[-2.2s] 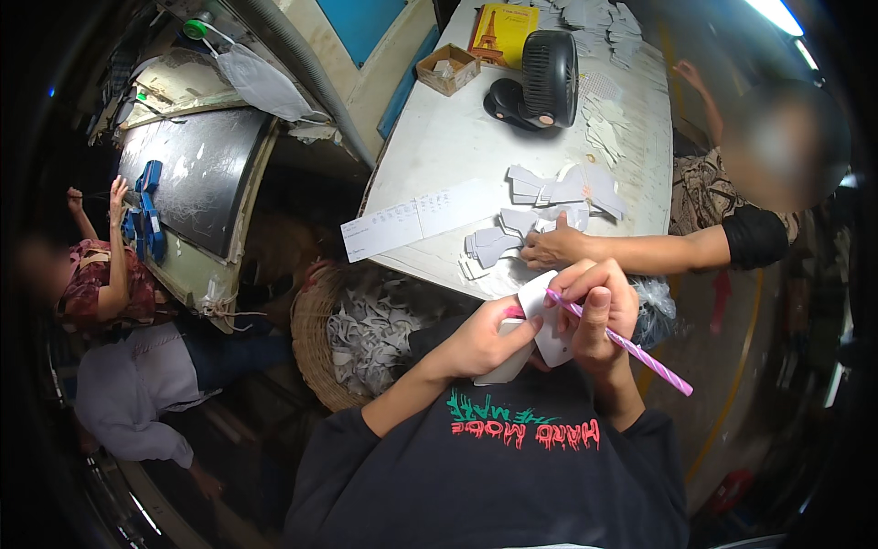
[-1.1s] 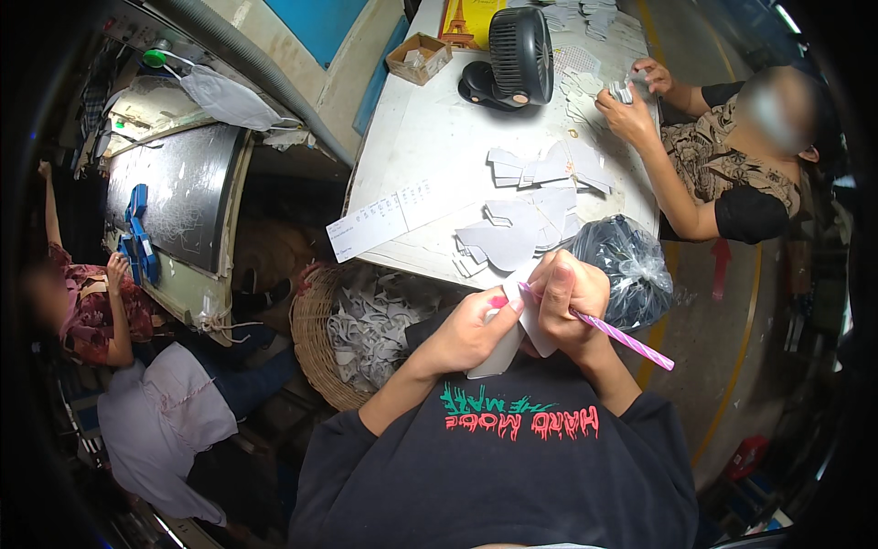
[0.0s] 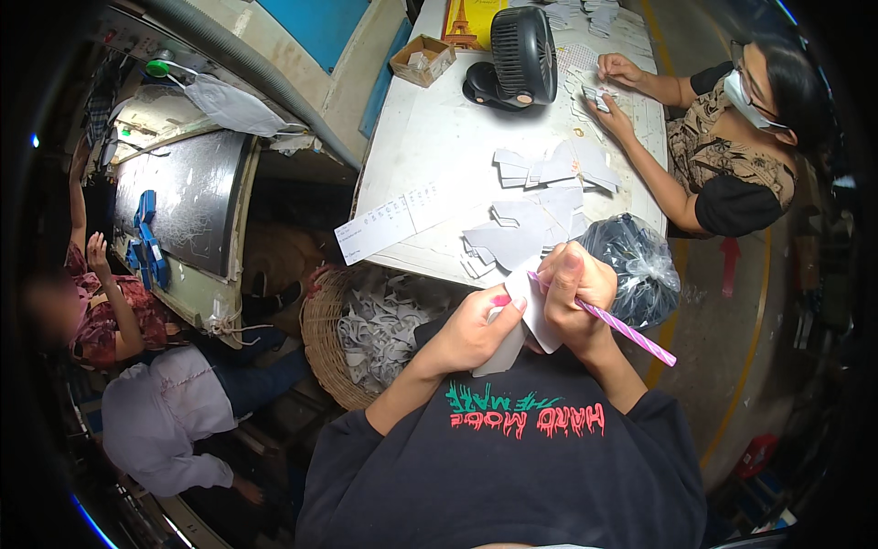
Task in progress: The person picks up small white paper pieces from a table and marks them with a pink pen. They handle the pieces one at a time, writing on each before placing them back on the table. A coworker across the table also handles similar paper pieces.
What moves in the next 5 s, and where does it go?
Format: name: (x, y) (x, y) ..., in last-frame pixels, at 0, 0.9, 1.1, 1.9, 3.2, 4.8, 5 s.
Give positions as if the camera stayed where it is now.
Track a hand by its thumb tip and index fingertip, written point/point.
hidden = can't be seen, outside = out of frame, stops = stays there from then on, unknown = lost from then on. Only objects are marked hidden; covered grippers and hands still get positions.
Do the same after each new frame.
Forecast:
pink striped pen: (604, 317) (620, 297) (616, 295) (604, 294) (604, 309) (596, 310) (596, 310)
left hand: (522, 302)/(530, 311) (525, 293)/(536, 301) (525, 290)/(535, 297) (516, 289)/(528, 294) (519, 285)/(530, 291) stops
right hand: (563, 249)/(551, 281) (586, 238)/(562, 267) (587, 232)/(564, 264) (567, 231)/(551, 263) (556, 249)/(548, 279) (548, 251)/(547, 281) (547, 251)/(546, 281)

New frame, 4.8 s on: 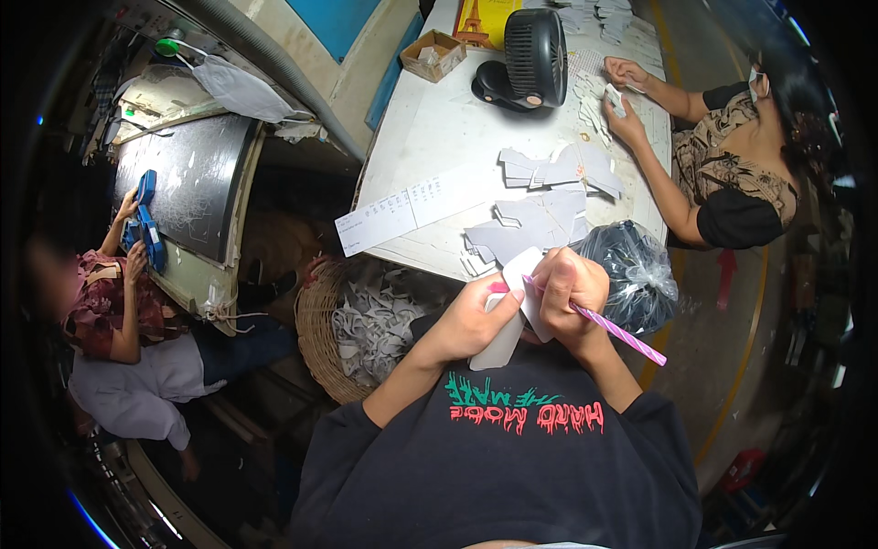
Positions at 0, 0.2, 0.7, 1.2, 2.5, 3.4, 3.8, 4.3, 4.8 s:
pink striped pen: (597, 318) (597, 318) (601, 321) (601, 325) (604, 332) (615, 330) (603, 332) stops
left hand: (520, 292)/(531, 291) (518, 294)/(531, 289) (516, 295)/(528, 291) (519, 298)/(531, 292) (519, 291)/(531, 288) (517, 290)/(534, 276) (510, 282)/(530, 264) stops
right hand: (553, 256)/(549, 286) (551, 256)/(548, 286) (557, 258)/(548, 285) (557, 260)/(552, 287) (563, 271)/(555, 296) (573, 265)/(562, 294) (558, 273)/(550, 299) (543, 278)/(544, 300) (550, 273)/(548, 297)

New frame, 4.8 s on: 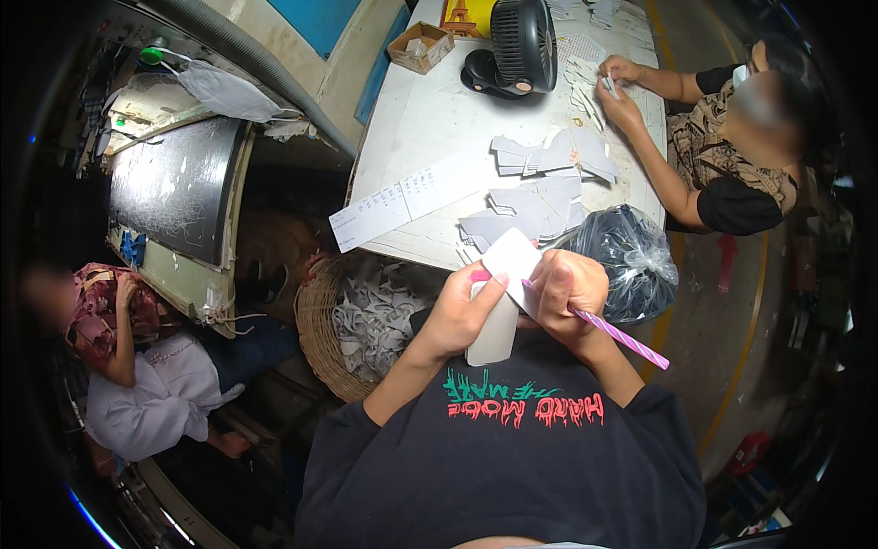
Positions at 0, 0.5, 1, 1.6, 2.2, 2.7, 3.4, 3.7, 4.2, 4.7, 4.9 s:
pink striped pen: (597, 323) (598, 321) (607, 323) (602, 324) (606, 322) (614, 324) (605, 326) (606, 328) (612, 323) (613, 338) (609, 330)
left hand: (505, 274)/(523, 258) (507, 276)/(524, 255) (505, 277)/(525, 257) (506, 284)/(523, 260) (507, 279)/(526, 263) (507, 276)/(527, 258) (502, 275)/(522, 256) (503, 278)/(521, 259) (500, 274)/(523, 253) (509, 269)/(527, 276) (516, 272)/(533, 278)
right hand: (545, 262)/(544, 286) (549, 258)/(551, 284) (565, 257)/(555, 280) (556, 260)/(554, 285) (563, 257)/(558, 282) (576, 257)/(563, 281) (551, 269)/(554, 292) (560, 268)/(556, 294) (568, 263)/(561, 289) (581, 281)/(563, 299) (575, 266)/(561, 288)

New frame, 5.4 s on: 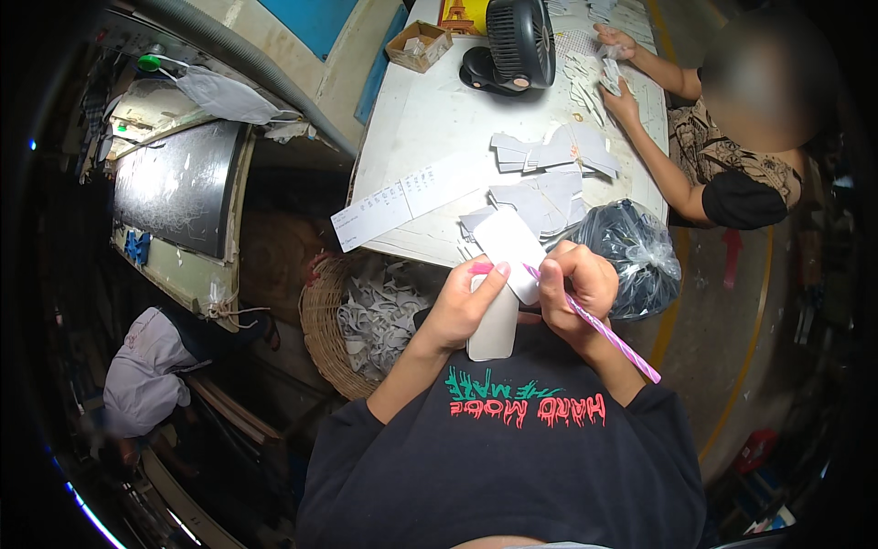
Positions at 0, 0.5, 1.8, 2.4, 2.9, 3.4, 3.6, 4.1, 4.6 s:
pink striped pen: (593, 323) (586, 321) (595, 315) (579, 318) (559, 316) (544, 312) (544, 315) (544, 312) (591, 285)
white paper tags: (505, 281) (502, 279) (502, 278) (503, 275) (493, 247) (498, 240) (498, 242) (498, 244) (478, 258)
pink pen cap: (481, 269) (481, 268) (478, 264) (485, 269) (484, 265) (487, 264) (487, 267) (489, 267) (528, 240)
left hand: (505, 266)/(523, 268) (504, 266)/(522, 270) (503, 260)/(522, 263) (508, 261)/(515, 271) (491, 256)/(485, 262) (492, 262)/(489, 239) (493, 265)/(490, 241) (494, 267)/(489, 246) (474, 239)/(486, 238)
right hand: (534, 260)/(552, 281) (513, 281)/(549, 285) (541, 259)/(557, 280) (522, 283)/(537, 284) (512, 274)/(525, 284) (497, 269)/(511, 272) (499, 271)/(511, 273) (502, 272)/(511, 272) (568, 240)/(545, 247)

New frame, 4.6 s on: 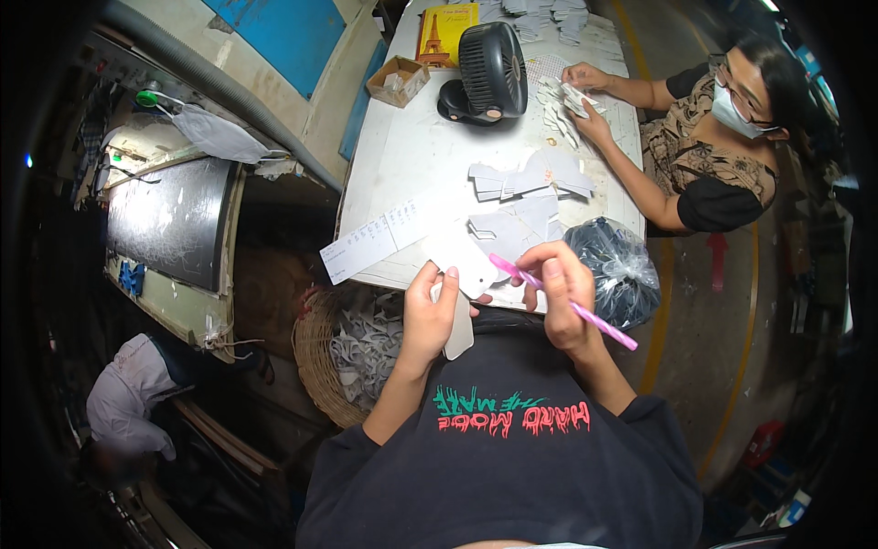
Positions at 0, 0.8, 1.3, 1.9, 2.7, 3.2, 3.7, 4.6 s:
pink striped pen: (565, 302) (563, 307) (620, 284) (566, 324) (564, 320) (561, 318) stops
white paper tags: (460, 284) (481, 299) (419, 286) (478, 293) stops
pink pen cap: (503, 265) (549, 255) (574, 249) (505, 290) (506, 287) (502, 288) stops
left hand: (455, 267)/(467, 265) (472, 277)/(505, 268) (396, 259)/(423, 248) (468, 271)/(492, 282) stops
right hand: (541, 261)/(520, 270) (526, 260)/(509, 274) (614, 242)/(585, 249) (517, 279)/(519, 294) (513, 273)/(526, 293) (515, 272)/(517, 292) stops

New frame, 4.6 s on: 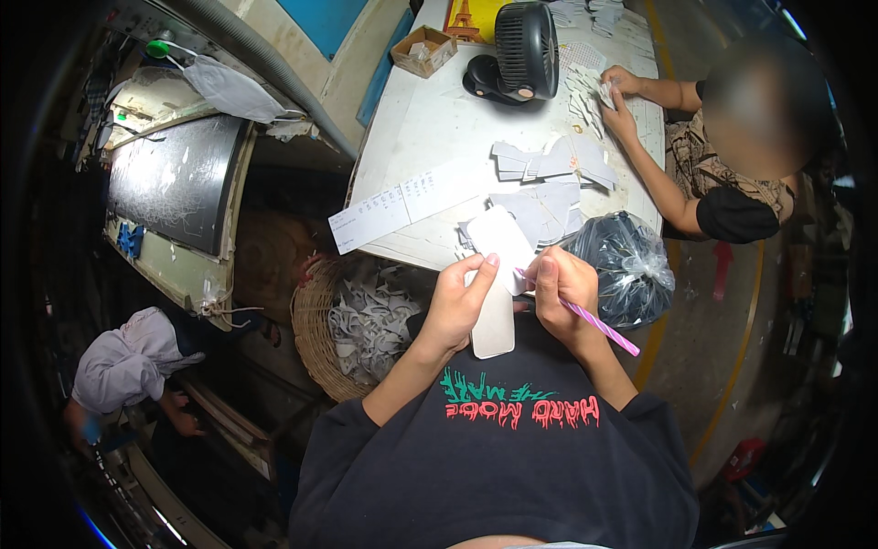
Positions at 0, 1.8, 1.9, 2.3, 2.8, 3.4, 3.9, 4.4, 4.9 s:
pink striped pen: (578, 310) (649, 227) (649, 227) (646, 225) (646, 226) (646, 245) (580, 319) (569, 333) (580, 338)
white paper tags: (497, 277) (430, 258) (430, 258) (429, 257) (429, 258) (433, 257) (487, 272) (490, 282) (490, 281)
pink pen cap: (520, 273) (618, 233) (618, 233) (614, 231) (613, 232) (603, 235) (512, 276) (506, 288) (517, 294)
left hand: (493, 257)/(512, 266) (420, 241)/(432, 246) (421, 241)/(432, 247) (420, 242)/(432, 248) (420, 242)/(433, 247) (421, 238)/(433, 240) (477, 251)/(490, 264) (483, 262)/(495, 270) (481, 261)/(494, 277)
right hand: (541, 259)/(536, 277) (631, 199)/(627, 225) (631, 198)/(627, 224) (629, 197)/(625, 223) (627, 198)/(623, 225) (633, 207)/(611, 230) (529, 265)/(531, 283) (515, 278)/(528, 293) (522, 285)/(534, 300)

